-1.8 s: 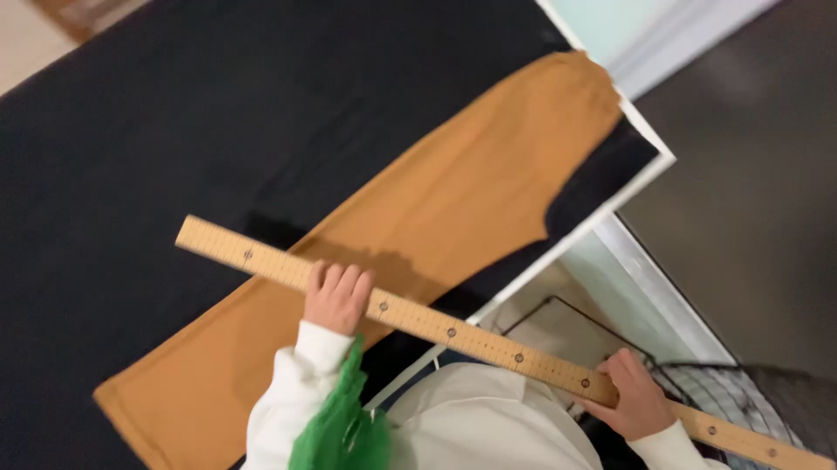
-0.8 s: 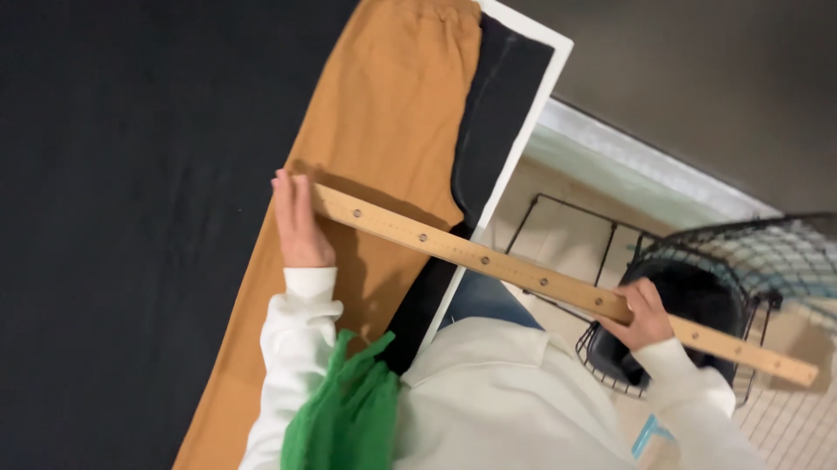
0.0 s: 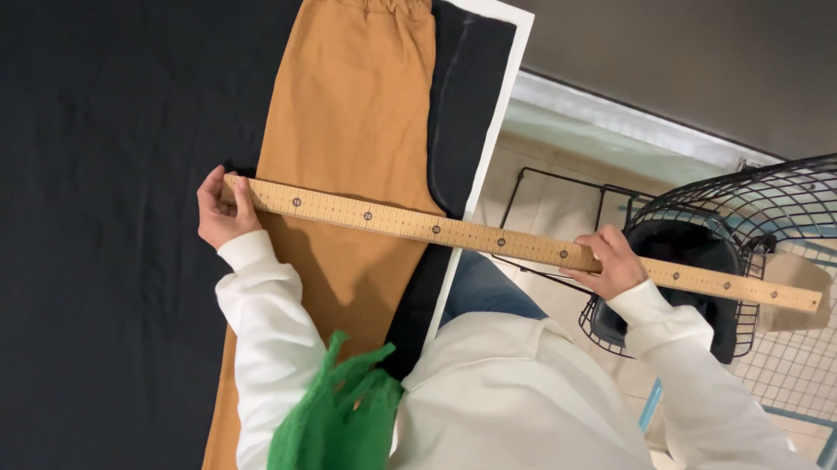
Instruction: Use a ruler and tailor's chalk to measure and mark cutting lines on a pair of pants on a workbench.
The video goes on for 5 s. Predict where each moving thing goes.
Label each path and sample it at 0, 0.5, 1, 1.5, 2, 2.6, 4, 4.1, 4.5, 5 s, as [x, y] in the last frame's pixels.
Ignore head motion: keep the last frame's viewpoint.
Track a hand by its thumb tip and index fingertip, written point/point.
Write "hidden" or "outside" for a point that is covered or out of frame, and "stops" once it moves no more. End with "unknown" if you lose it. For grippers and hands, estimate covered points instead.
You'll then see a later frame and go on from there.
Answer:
long wooden ruler: [561, 255] [554, 255] [553, 262] [560, 267] [581, 270] [572, 266] [570, 264] [571, 264] [570, 264] [579, 270]
left hand: [241, 177]/[220, 169] [246, 177]/[220, 172] [248, 180]/[225, 172] [231, 191]/[207, 177] [259, 182]/[255, 176] [252, 183]/[250, 174] [251, 184]/[250, 176] [252, 183]/[250, 176] [252, 184]/[251, 176] [257, 189]/[247, 178]
right hand: [565, 273]/[579, 242] [559, 276]/[571, 244] [557, 279]/[571, 248] [571, 281]/[574, 248] [586, 290]/[589, 254] [573, 285]/[576, 251] [572, 283]/[575, 250] [573, 283]/[575, 250] [574, 283]/[575, 250] [586, 291]/[590, 256]

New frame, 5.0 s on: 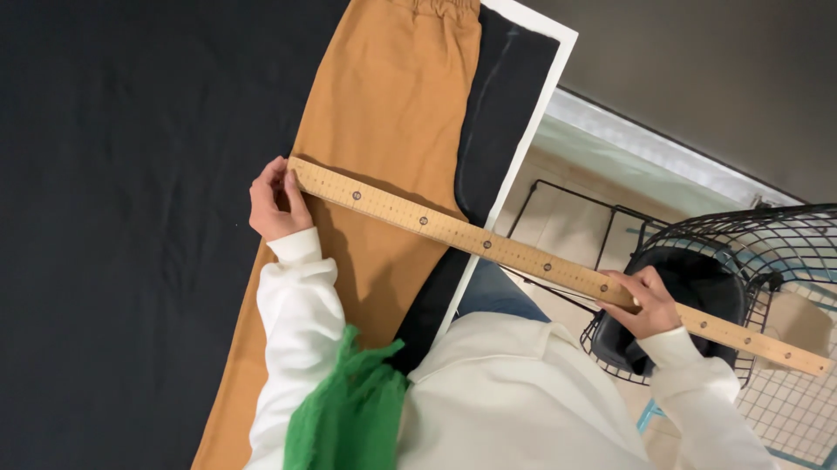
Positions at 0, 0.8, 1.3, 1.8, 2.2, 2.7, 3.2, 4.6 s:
left hand: [288, 171]/[279, 159] [302, 169]/[289, 159] [301, 168]/[289, 157] [301, 168]/[290, 158] [301, 168]/[288, 158] [301, 169]/[289, 158] [297, 171]/[281, 158] [386, 200]/[317, 173]
right hand: [599, 307]/[606, 273] [593, 303]/[601, 270] [592, 302]/[600, 269] [591, 302]/[598, 268] [590, 302]/[598, 268] [591, 303]/[598, 268] [588, 300]/[595, 267] [583, 300]/[591, 265]

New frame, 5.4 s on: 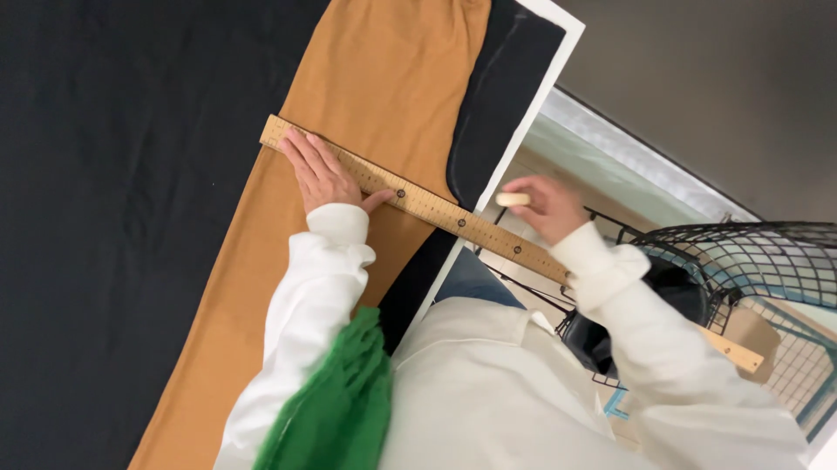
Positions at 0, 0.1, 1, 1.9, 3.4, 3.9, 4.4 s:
long wooden ruler: [560, 272] [556, 268] [560, 269] [458, 241] [525, 267] [552, 269] [551, 268]
pale yellow tailor's chalk: [513, 198] [490, 195] [504, 150] [235, 127] [575, 163] [571, 240] [569, 238]
right hand: [512, 207]/[508, 189] [491, 204]/[489, 190] [501, 163]/[506, 158] [245, 122]/[232, 118] [576, 163]/[584, 162] [572, 245]/[576, 236] [572, 244]/[576, 234]

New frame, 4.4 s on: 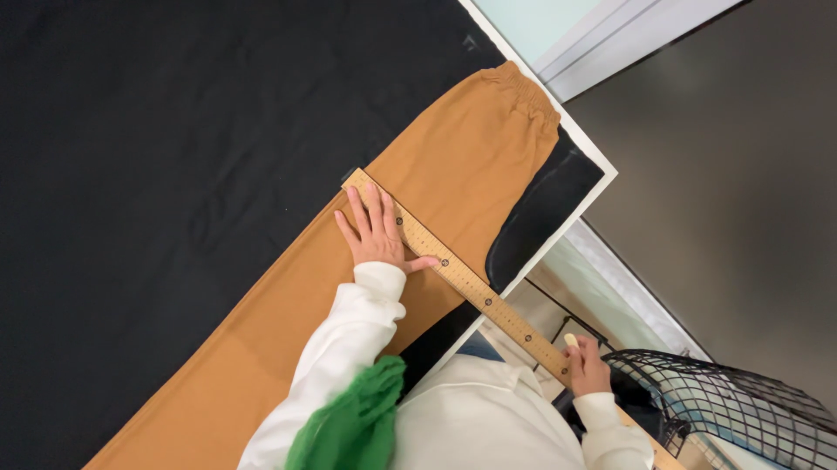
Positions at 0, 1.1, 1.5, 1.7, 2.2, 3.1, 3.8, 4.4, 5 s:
long wooden ruler: [561, 367] [563, 369] [580, 380] [540, 370] [330, 327] [256, 262] [265, 254] [265, 247] [275, 255]
pale yellow tailor's chalk: [570, 341] [576, 340] [601, 348] [551, 326] [324, 288] [456, 16] [454, 24] [461, 21] [473, 25]
left hand: [439, 266]/[383, 192] [439, 266]/[384, 194] [441, 301]/[423, 225] [395, 352]/[401, 299] [281, 389]/[252, 356] [171, 381]/[140, 352] [174, 366]/[155, 343] [156, 356]/[150, 336] [160, 375]/[147, 348]
right hand: [573, 347]/[576, 339] [576, 344]/[582, 345] [595, 356]/[605, 356] [552, 339]/[563, 332] [335, 298]/[333, 289] [460, 22]/[467, 18] [457, 30]/[466, 31] [462, 24]/[468, 25] [477, 34]/[486, 34]

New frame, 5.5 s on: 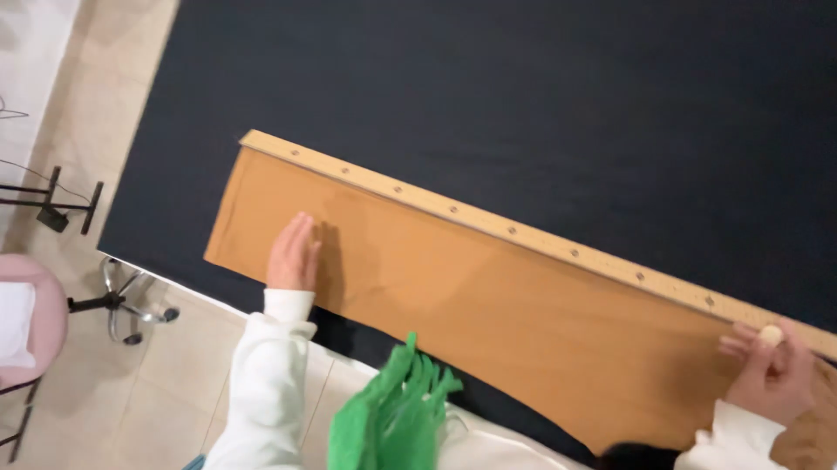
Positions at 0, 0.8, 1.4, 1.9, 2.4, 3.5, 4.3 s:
long wooden ruler: [511, 231] [533, 257] [417, 256] [463, 251] [457, 253] [383, 249] [464, 262]
pale yellow tailor's chalk: [770, 336] [765, 284] [762, 258] hidden hidden [136, 233] [504, 247]
left hand: [314, 241]/[309, 219] [244, 138]/[239, 133] [171, 210]/[167, 206] [135, 229]/[130, 230] [155, 242]/[145, 239] [200, 267]/[195, 252] [211, 270]/[214, 254]
right hand: [764, 340]/[770, 333] [783, 369]/[760, 375] [743, 243]/[752, 252] unknown

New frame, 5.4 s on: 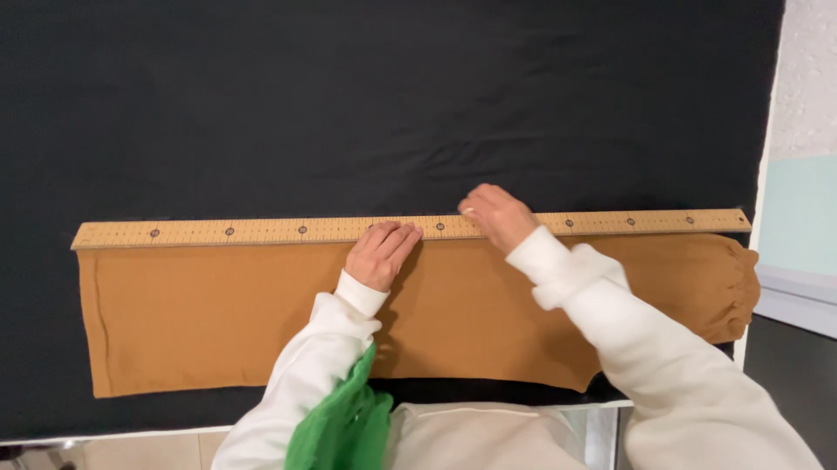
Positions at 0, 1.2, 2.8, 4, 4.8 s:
long wooden ruler: [439, 227] [454, 226] [447, 228] [430, 374] [401, 417]
pale yellow tailor's chalk: [467, 211] [599, 206] [749, 201] hidden hidden
left hand: [403, 251]/[416, 229] [414, 246]/[433, 225] [417, 238]/[428, 225] [415, 371]/[452, 354] [392, 418]/[425, 406]
right hand: [468, 215]/[465, 211] [604, 211]/[601, 206] [756, 204]/[750, 201] outside outside/[456, 445]

